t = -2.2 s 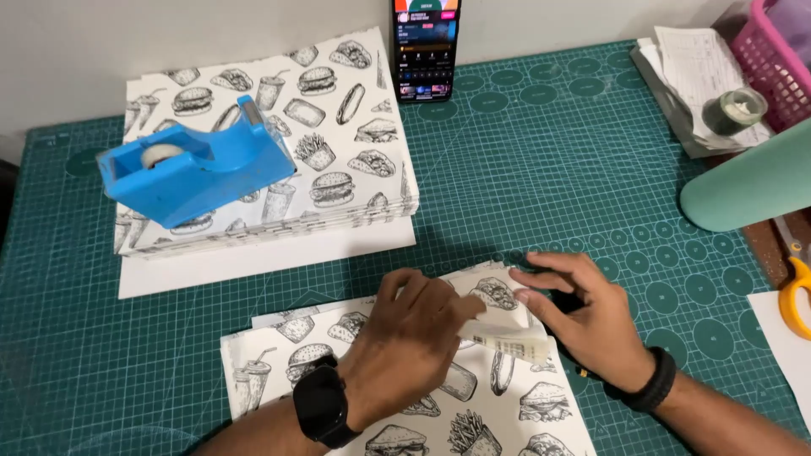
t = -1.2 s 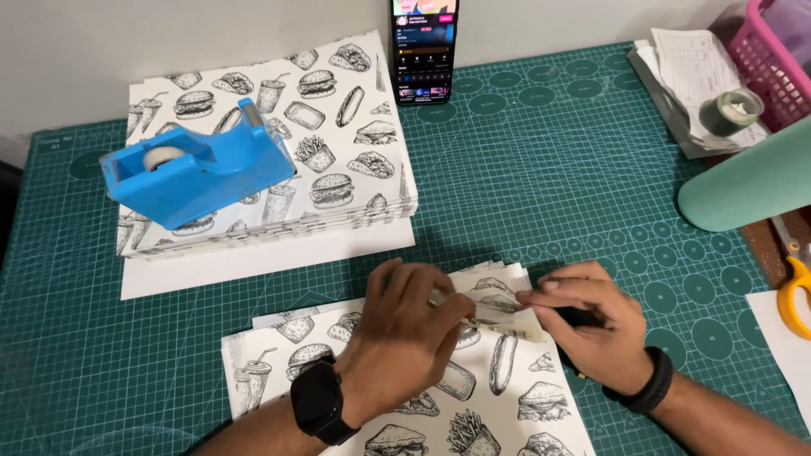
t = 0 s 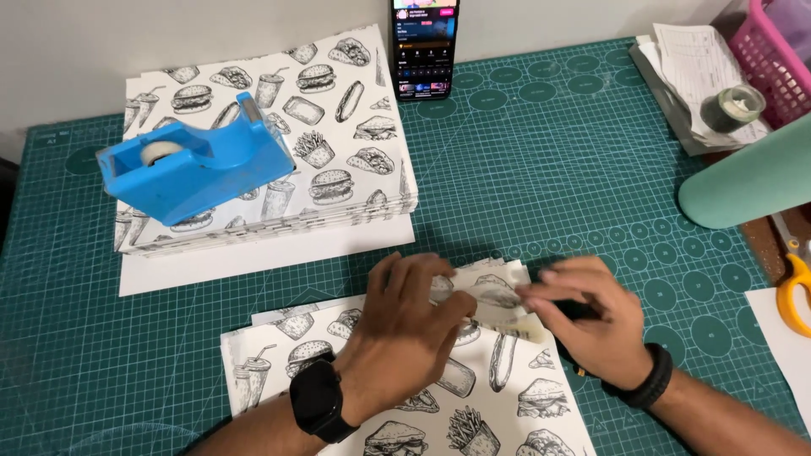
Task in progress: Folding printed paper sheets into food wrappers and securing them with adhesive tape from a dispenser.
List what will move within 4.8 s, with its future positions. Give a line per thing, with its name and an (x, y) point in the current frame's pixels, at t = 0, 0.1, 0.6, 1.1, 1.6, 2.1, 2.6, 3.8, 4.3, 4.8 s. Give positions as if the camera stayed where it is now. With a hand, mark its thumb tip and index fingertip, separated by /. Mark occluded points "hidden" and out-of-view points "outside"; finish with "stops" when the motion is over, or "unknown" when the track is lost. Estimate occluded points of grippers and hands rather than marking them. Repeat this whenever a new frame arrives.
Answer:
thin bundle of food-print paper sheets: (404, 384) (404, 383) (404, 384) (404, 385) (403, 386) (402, 390) (401, 384) (410, 386) (131, 371) (90, 423)
left hand: (451, 314)/(459, 307) (451, 307)/(461, 311) (448, 311)/(457, 303) (447, 304)/(458, 312) (446, 310)/(465, 310) (444, 310)/(465, 312) (450, 311)/(468, 310) (462, 369)/(489, 368) outside outside
right hand: (531, 306)/(544, 275) (538, 304)/(551, 279) (524, 302)/(538, 264) (519, 297)/(528, 258) (521, 299)/(532, 255) (529, 295)/(539, 259) (551, 325)/(558, 295) (553, 410)/(503, 344) (604, 355)/(500, 331) (575, 357)/(497, 332)

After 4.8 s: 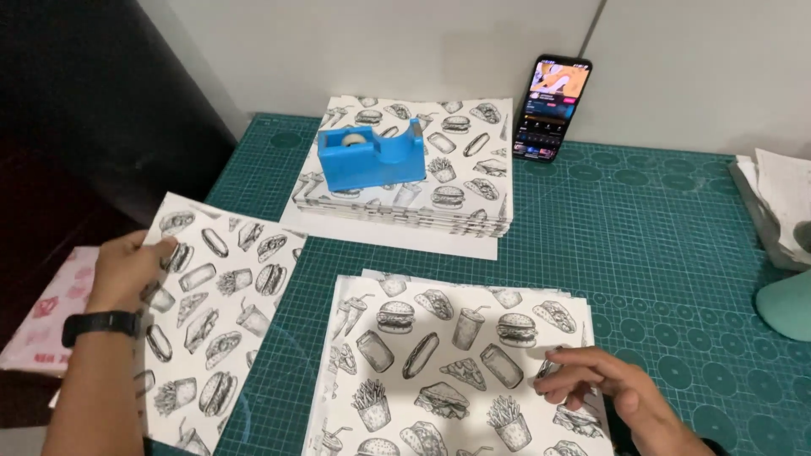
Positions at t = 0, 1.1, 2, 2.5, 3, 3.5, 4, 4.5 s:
thin bundle of food-print paper sheets: (203, 323) (223, 305) (208, 292) stops
left hand: (171, 241)/(176, 237) (198, 221)/(175, 209) (533, 152)/(517, 122) outside/(510, 451) (550, 306)/(563, 299) (536, 302)/(543, 277) (529, 290)/(524, 296) (519, 297)/(535, 298)
right hand: (620, 376)/(550, 353) (606, 383)/(559, 359) (592, 387)/(548, 358) (585, 380)/(551, 358) (580, 377)/(550, 375) (579, 330)/(599, 293) (592, 324)/(608, 295) (594, 315)/(616, 289)

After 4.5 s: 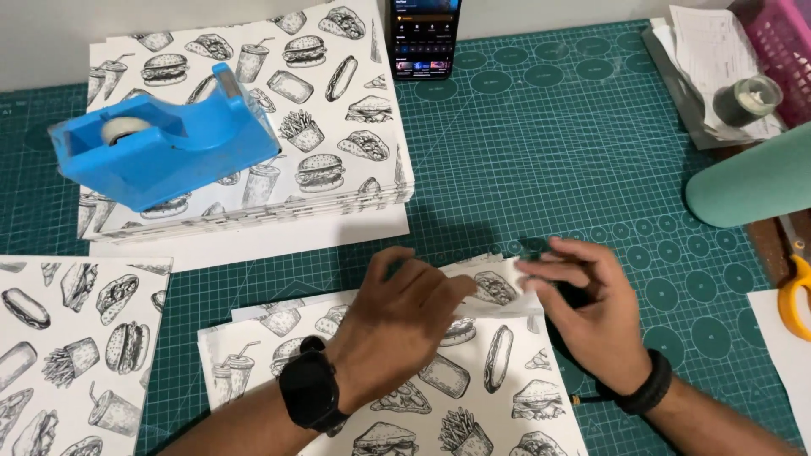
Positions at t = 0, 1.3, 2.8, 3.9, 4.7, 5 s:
left hand: (441, 294)/(461, 294) (437, 294)/(459, 305) (430, 296)/(466, 300) (433, 297)/(460, 307) (441, 299)/(467, 301) (423, 304)/(459, 310)
right hand: (532, 286)/(552, 249) (518, 292)/(543, 245) (536, 284)/(558, 252) (520, 290)/(540, 265) (515, 287)/(529, 258) (544, 281)/(552, 268)

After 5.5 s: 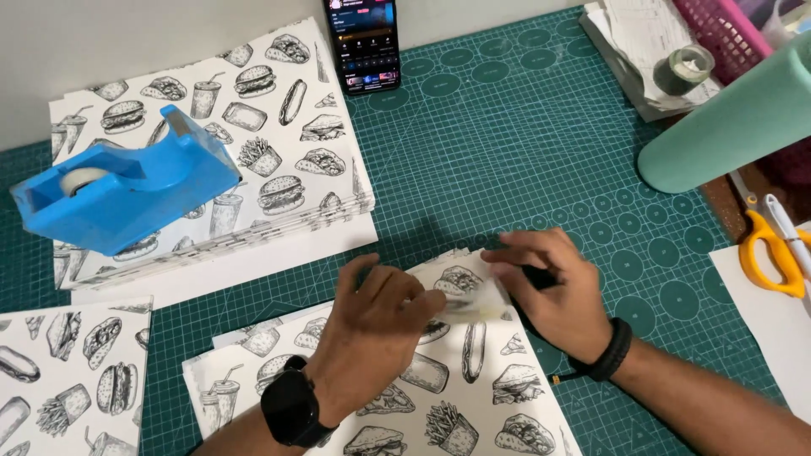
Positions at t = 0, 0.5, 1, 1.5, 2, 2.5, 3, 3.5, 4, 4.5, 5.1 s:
left hand: (419, 301)/(434, 302) (398, 299)/(434, 302) (408, 295)/(432, 300) (409, 294)/(426, 306) (410, 299)/(427, 306) (410, 298)/(427, 304) (413, 300)/(427, 299) (395, 302)/(428, 300) (403, 301)/(429, 300) (405, 300)/(428, 303) (411, 300)/(434, 305)
right hand: (494, 270)/(503, 241) (491, 271)/(500, 243) (482, 282)/(495, 246) (482, 279)/(493, 247) (483, 281)/(495, 248) (483, 279)/(500, 246) (484, 280)/(505, 245) (487, 279)/(510, 245) (486, 284)/(508, 254) (495, 283)/(510, 256) (499, 270)/(513, 252)

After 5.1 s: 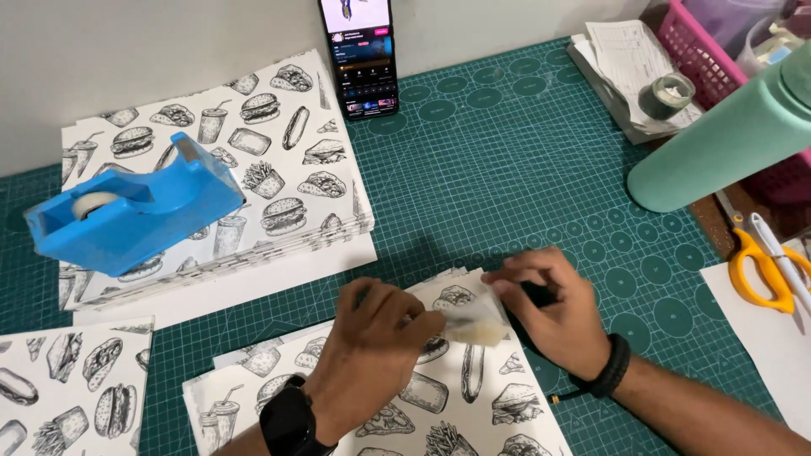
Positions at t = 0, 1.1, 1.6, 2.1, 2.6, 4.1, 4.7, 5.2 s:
right hand: (494, 288)/(507, 270) (477, 298)/(486, 271) (475, 299)/(485, 269) (476, 299)/(481, 286) (475, 301)/(484, 275) stops

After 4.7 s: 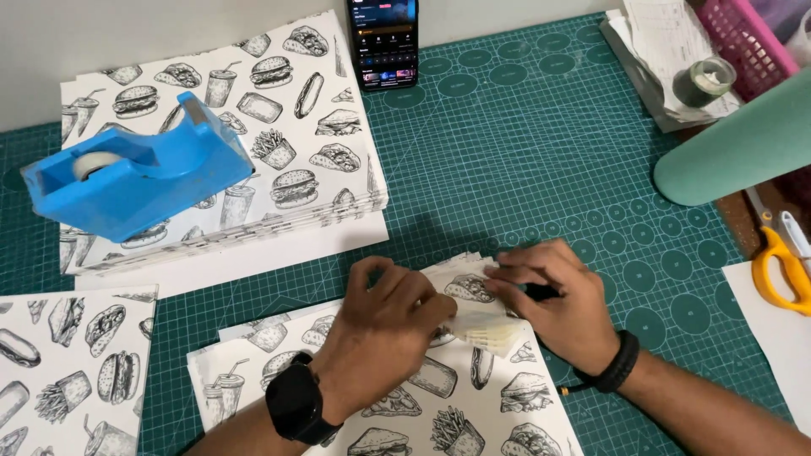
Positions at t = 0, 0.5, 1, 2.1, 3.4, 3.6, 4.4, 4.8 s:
right hand: (491, 289)/(500, 266) (489, 289)/(501, 265) (490, 286)/(507, 261) (504, 294)/(515, 271) (493, 294)/(506, 258) (511, 289)/(519, 258) (492, 292)/(502, 264) (488, 293)/(499, 262)

